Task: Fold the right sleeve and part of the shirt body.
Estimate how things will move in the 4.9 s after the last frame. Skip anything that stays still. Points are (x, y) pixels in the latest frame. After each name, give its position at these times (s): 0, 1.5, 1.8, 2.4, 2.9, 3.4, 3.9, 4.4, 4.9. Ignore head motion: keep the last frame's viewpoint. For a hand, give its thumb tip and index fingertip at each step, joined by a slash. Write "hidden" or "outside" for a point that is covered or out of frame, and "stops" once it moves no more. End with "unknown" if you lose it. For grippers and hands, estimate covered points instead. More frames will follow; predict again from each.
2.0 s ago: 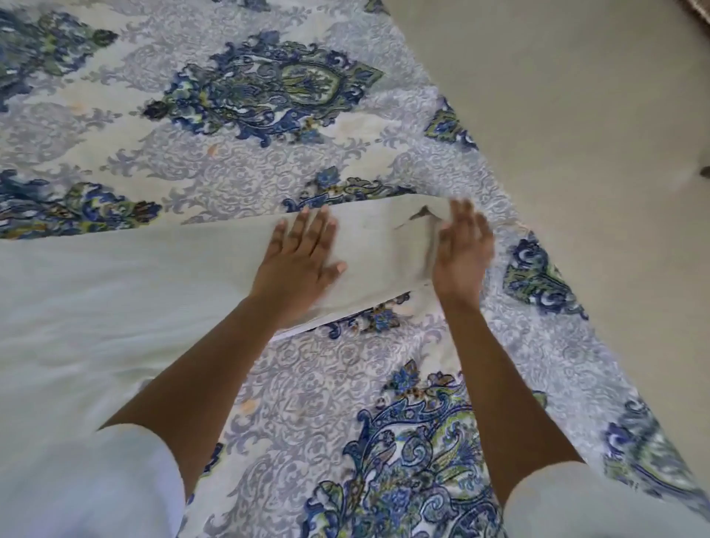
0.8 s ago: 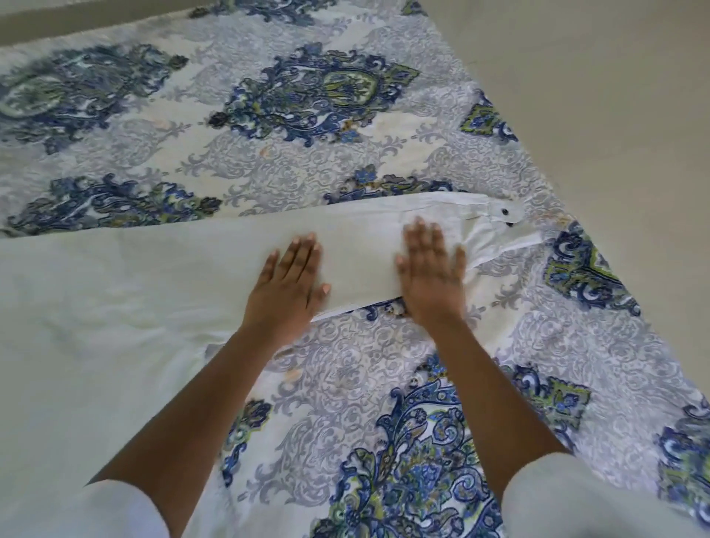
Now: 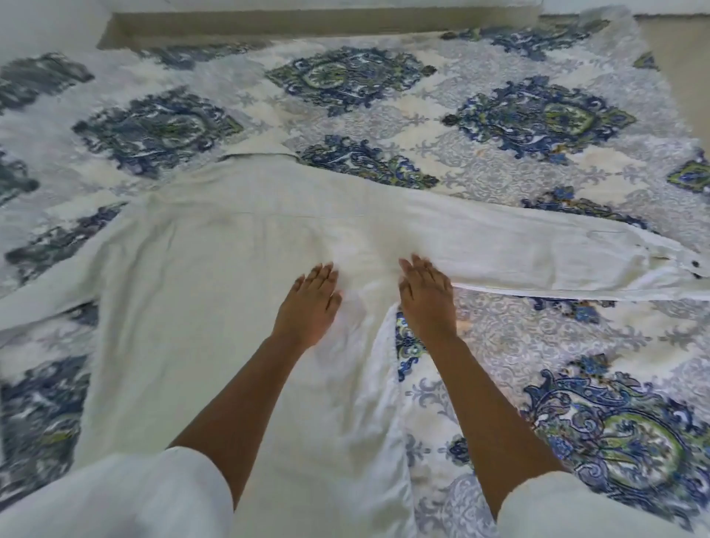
white long-sleeved shirt: (233, 322) (165, 309) (222, 307) (202, 296) (180, 299) (97, 296) (79, 267) (106, 274) (241, 261)
left hand: (339, 286)/(333, 262) outside outside outside outside outside outside outside (42, 244)/(43, 247)
right hand: (405, 277)/(402, 261) (118, 318)/(110, 311) (128, 325)/(118, 321) (81, 301)/(80, 290) (96, 314)/(102, 295) (12, 274)/(7, 253) (30, 246)/(43, 242) (26, 243)/(36, 229) (149, 206)/(155, 196)

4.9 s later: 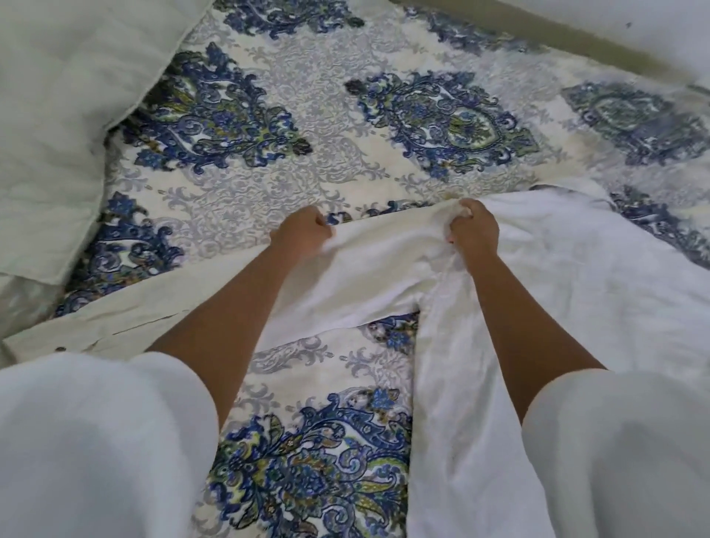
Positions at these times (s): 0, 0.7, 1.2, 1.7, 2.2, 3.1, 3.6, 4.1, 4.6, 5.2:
white long-sleeved shirt: (588, 322) (613, 330) (596, 341) (572, 385) (572, 385) (588, 396) (583, 388) (581, 361) (525, 350) (575, 360)
left hand: (330, 229)/(325, 232) (404, 195)/(411, 189) (419, 206)/(416, 206) (438, 264)/(434, 227) (357, 321)/(357, 289) (391, 327)/(389, 285) (440, 283)/(433, 268) (436, 248)/(430, 215) (456, 195)/(450, 190) (416, 260)/(404, 227)
right hand: (459, 219)/(452, 204) (493, 191)/(480, 188) (478, 196)/(472, 191) (459, 244)/(469, 220) (417, 325)/(425, 309) (477, 293)/(464, 286) (475, 275)/(469, 256) (459, 250)/(454, 223) (539, 204)/(534, 192) (467, 253)/(471, 230)

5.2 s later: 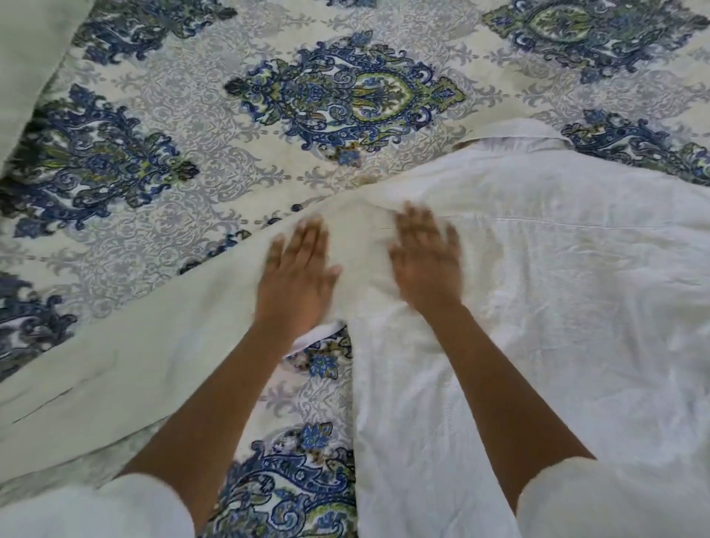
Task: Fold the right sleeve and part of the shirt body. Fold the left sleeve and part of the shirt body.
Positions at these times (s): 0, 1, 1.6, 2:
white long-sleeved shirt: (544, 344) (544, 344) (547, 395) (552, 419)
left hand: (331, 267)/(317, 229) (30, 446)/outside (284, 380)/(290, 352) (370, 433)/(369, 435)
right hand: (394, 242)/(399, 213) (240, 304)/(266, 261) (360, 383)/(380, 361) (393, 505)/(383, 486)

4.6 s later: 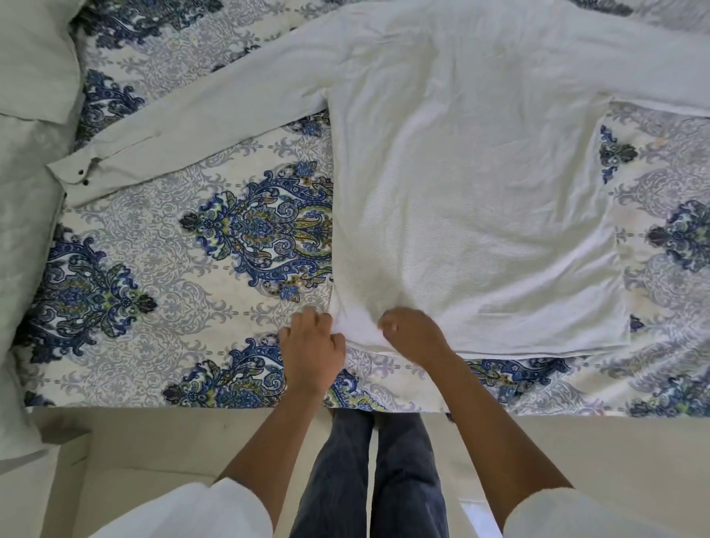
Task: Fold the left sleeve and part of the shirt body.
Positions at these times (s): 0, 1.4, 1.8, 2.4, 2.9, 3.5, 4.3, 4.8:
white long-sleeved shirt: (466, 166) (445, 164) (445, 164) (458, 149) (461, 163) (472, 168) (476, 208) (476, 226)
left hand: (331, 334)/(325, 332) (364, 110)/(343, 82) (394, 156)/(375, 133) (498, 276)/(500, 246) (502, 332)/(517, 303) (416, 366)/(418, 353) (480, 356)/(484, 351) (471, 358)/(476, 358)
right hand: (389, 322)/(380, 325) (506, 110)/(525, 90) (566, 184)/(588, 172) (622, 288)/(632, 280) (613, 339)/(614, 347) (577, 370)/(597, 354) (511, 340)/(511, 340) (522, 337)/(522, 334)

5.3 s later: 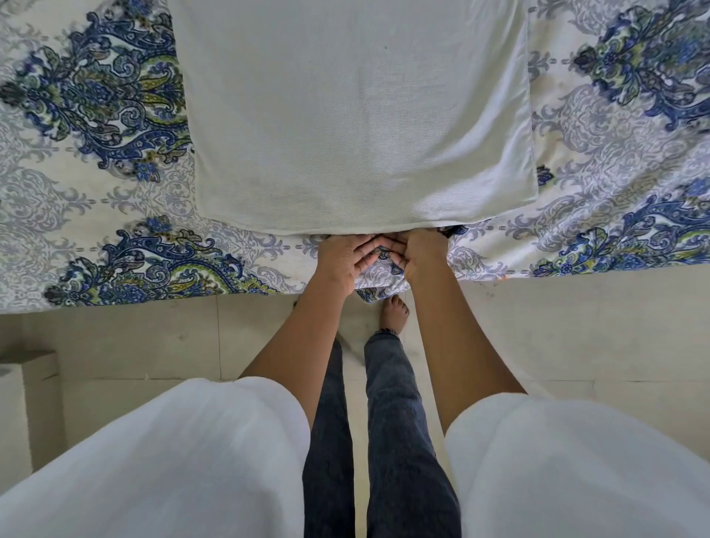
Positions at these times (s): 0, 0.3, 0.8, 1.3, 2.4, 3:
white long-sleeved shirt: (355, 72) (353, 54) (345, 31) outside outside outside
left hand: (374, 237)/(372, 228) (373, 221)/(372, 222) (349, 211)/(320, 223) (390, 195)/(393, 182) (211, 196)/(213, 188) (187, 152)/(197, 165)
right hand: (407, 239)/(392, 225) (423, 231)/(431, 227) (514, 190)/(506, 199) (539, 186)/(528, 195) (301, 175)/(306, 182) (254, 67)/(248, 67)

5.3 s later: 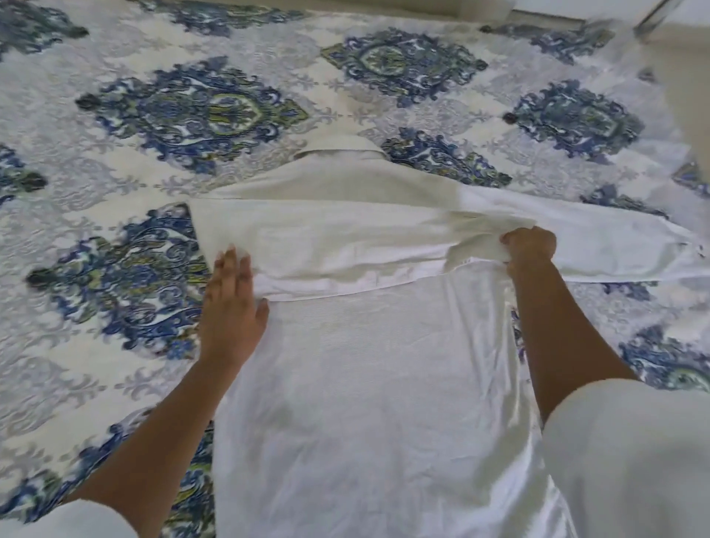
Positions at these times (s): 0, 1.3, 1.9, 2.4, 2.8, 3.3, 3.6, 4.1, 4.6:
white long-sleeved shirt: (361, 333) (374, 274) (369, 324) (381, 323) (386, 324) (414, 314) (416, 304) (419, 298) (397, 335)
left hand: (265, 313)/(247, 264) (270, 307)/(262, 273) (195, 191)/(224, 179) (227, 194)/(228, 188) (256, 193)/(257, 184) (241, 167)/(238, 152) (255, 189)/(250, 187) (264, 213)/(252, 212) (264, 461)/(241, 435)
right hand: (507, 233)/(505, 225) (333, 279)/(332, 291) (347, 220)/(341, 219) (379, 197)/(382, 198) (395, 206)/(400, 191) (309, 211)/(308, 199) (299, 196)/(299, 190) (301, 201)/(308, 184) (268, 341)/(274, 344)

